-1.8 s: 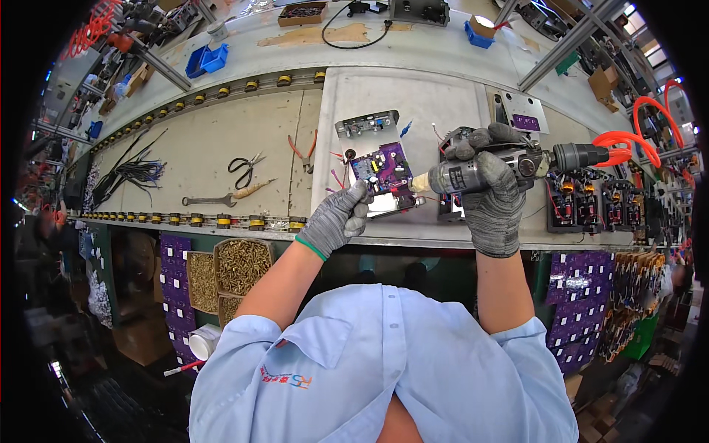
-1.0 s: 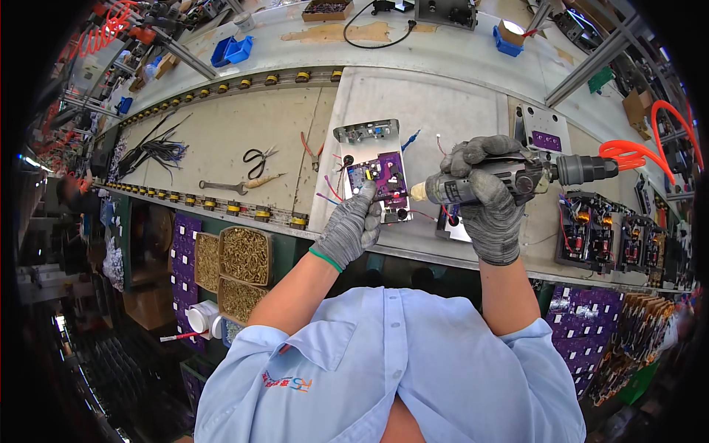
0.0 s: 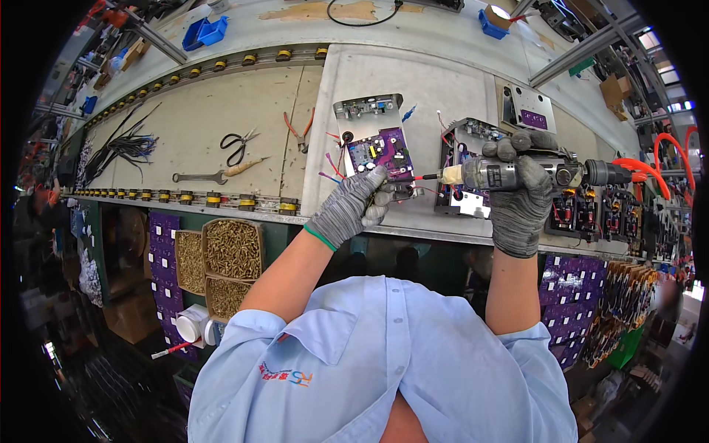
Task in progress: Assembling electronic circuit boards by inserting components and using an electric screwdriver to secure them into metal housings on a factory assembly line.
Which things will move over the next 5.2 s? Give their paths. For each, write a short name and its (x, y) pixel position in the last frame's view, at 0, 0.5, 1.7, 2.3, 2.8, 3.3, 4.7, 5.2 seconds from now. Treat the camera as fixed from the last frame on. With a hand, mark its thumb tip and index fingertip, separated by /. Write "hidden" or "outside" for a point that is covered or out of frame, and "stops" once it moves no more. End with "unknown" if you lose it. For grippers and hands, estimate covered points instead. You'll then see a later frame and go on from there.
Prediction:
pneumatic screwdriver with orange coiled hose: (530, 174) (529, 177) (491, 156) (457, 138) (445, 136) (460, 163) (504, 142) (474, 145)
left hand: (379, 166)/(386, 189) (388, 162)/(394, 188) (372, 183)/(363, 161) (371, 182)/(366, 158) (381, 175)/(370, 152) (323, 147)/(355, 157) (366, 147)/(374, 168) (352, 157)/(347, 166)
right hand: (526, 168)/(541, 136) (524, 173)/(538, 138) (462, 148)/(473, 126) (410, 150)/(416, 130) (403, 148)/(409, 125) (415, 163)/(428, 127) (493, 133)/(505, 103) (439, 139)/(450, 120)

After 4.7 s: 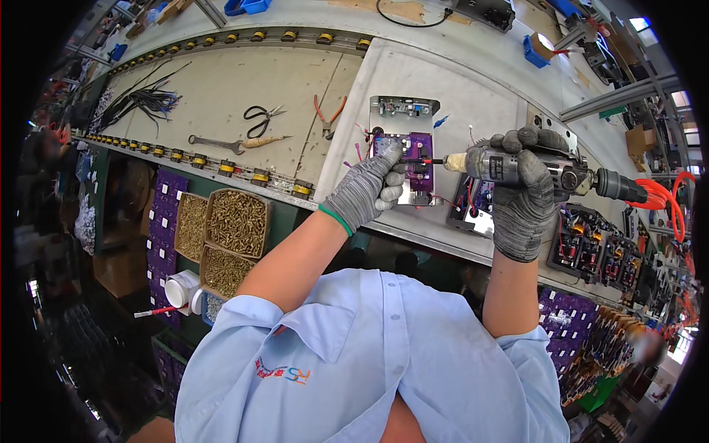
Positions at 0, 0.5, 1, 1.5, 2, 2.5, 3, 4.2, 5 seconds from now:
pneumatic screwdriver with orange coiled hose: (537, 172) (504, 167) (470, 145) (464, 147) (457, 142) (539, 184) (549, 180) (545, 154) (474, 105)
left hand: (396, 147)/(400, 168) (377, 153)/(369, 161) (378, 165)/(372, 171) (382, 166)/(377, 171) (377, 159)/(370, 165) (386, 167)/(393, 174) (400, 161)/(403, 161) (412, 137)/(413, 153) (380, 154)/(387, 164)
right hand: (529, 161)/(545, 135) (472, 155)/(485, 138) (425, 143)/(429, 128) (427, 145)/(435, 131) (416, 143)/(422, 127) (504, 168)/(519, 145) (525, 168)/(538, 145) (514, 144)/(532, 120) (431, 117)/(434, 99)

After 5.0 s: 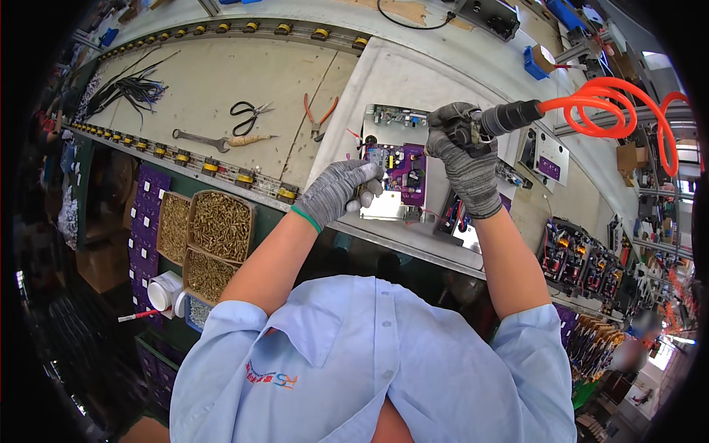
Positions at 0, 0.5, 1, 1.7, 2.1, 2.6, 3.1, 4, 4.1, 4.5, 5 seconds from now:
pneumatic screwdriver with orange coiled hose: (479, 126) (472, 122) (536, 174) (520, 194) (531, 204) (521, 171) (493, 144) (486, 155) (479, 155) (569, 232) (610, 286)
left hand: (374, 167)/(381, 177) (367, 171)/(375, 177) (372, 166)/(382, 170) (360, 164)/(374, 180) (373, 164)/(383, 188) (343, 175)/(356, 180) (341, 179)/(354, 182) (344, 190)/(353, 190) (348, 192)/(358, 192) (399, 187)/(406, 203) (489, 210)/(488, 222)
right hand: (432, 135)/(437, 115) (431, 128)/(437, 111) (491, 162)/(506, 132) (473, 181)/(500, 149) (495, 193)/(521, 160) (491, 156)/(507, 143) (448, 146)/(460, 127) (436, 152)/(447, 135) (435, 150)/(444, 134) (533, 217)/(550, 189) (595, 280)/(609, 256)

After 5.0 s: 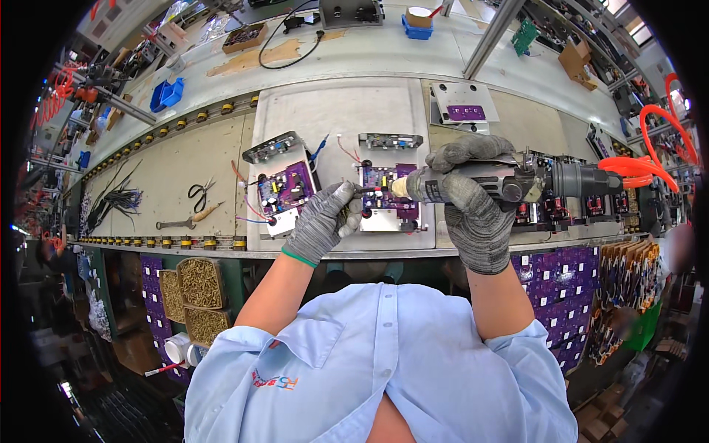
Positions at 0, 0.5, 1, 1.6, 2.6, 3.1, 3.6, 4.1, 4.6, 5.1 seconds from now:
pneumatic screwdriver with orange coiled hose: (504, 183) (539, 178) (507, 185) (477, 177) (485, 172) (500, 169) (494, 164) (507, 172) (463, 170) (440, 162)
left hand: (345, 184)/(358, 196) (387, 186)/(376, 189) (379, 210)/(371, 195) (378, 210)/(371, 196) (342, 164)/(380, 181) (368, 180)/(386, 185) (369, 184)/(377, 193) (380, 178)/(381, 206) (369, 192)/(364, 196) (372, 196)/(366, 201)
right hand: (456, 187)/(475, 146) (527, 174)/(537, 150) (472, 182)/(485, 162) (434, 184)/(443, 163) (449, 179)/(458, 145) (465, 171)/(473, 138) (469, 168)/(478, 132) (495, 167)/(509, 140) (422, 174)/(429, 152) (400, 177)/(405, 155)

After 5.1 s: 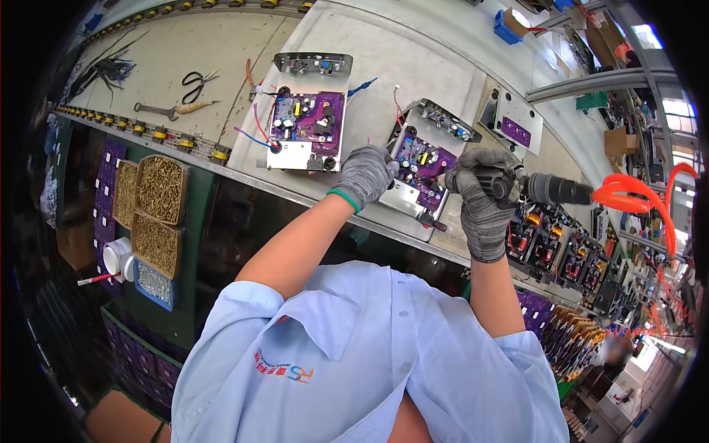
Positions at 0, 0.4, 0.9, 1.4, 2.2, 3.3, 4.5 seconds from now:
pneumatic screwdriver with orange coiled hose: (510, 185) (501, 179) (497, 175) (580, 223) (578, 215) (579, 229) (524, 157)
left hand: (396, 167)/(385, 168) (398, 164)/(387, 166) (389, 163)/(399, 166) (425, 166)/(428, 173) (434, 140)/(430, 158) (439, 146)/(439, 164) (403, 161)/(407, 173)
right hand: (459, 174)/(478, 156) (450, 168)/(466, 153) (447, 170)/(463, 152) (553, 197)/(571, 183) (565, 198)/(576, 184) (565, 212)/(581, 197) (482, 152)/(501, 138)

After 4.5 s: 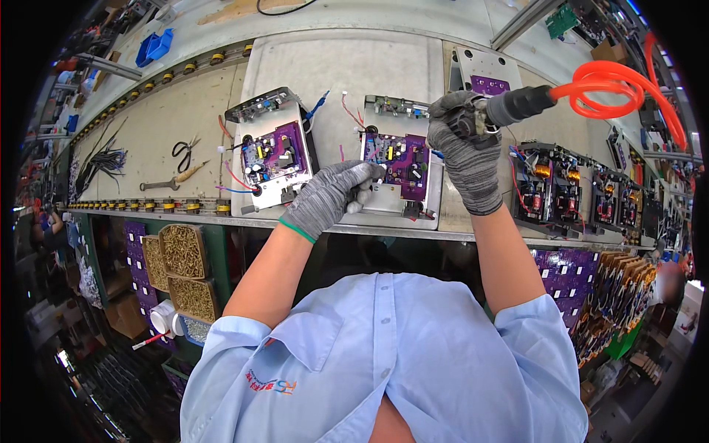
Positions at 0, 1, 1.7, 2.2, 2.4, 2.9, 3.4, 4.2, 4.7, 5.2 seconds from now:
pneumatic screwdriver with orange coiled hose: (483, 114) (555, 184) (535, 154) (477, 135) (467, 136) (543, 138) (522, 188) (470, 166) (506, 216) (522, 321)
large light gray pallet tray: (341, 124) (341, 124) (341, 124) (341, 124) (341, 124) (341, 124) (347, 120) (289, 119) stops
left hand: (365, 165)/(377, 174) (374, 152)/(382, 170) (367, 156)/(375, 184) (355, 192)/(359, 215) (368, 194)/(367, 214) (323, 242)/(322, 253) (231, 165)/(229, 170) (179, 171)/(178, 183) (391, 239)/(385, 240) (426, 196)/(423, 196)
right hand: (435, 127)/(447, 105) (514, 178)/(530, 138) (489, 147)/(506, 122) (429, 150)/(442, 124) (422, 152)/(431, 128) (483, 129)/(495, 108) (497, 178)/(513, 164) (441, 154)/(456, 144) (471, 202)/(485, 191) (500, 307)/(510, 304)

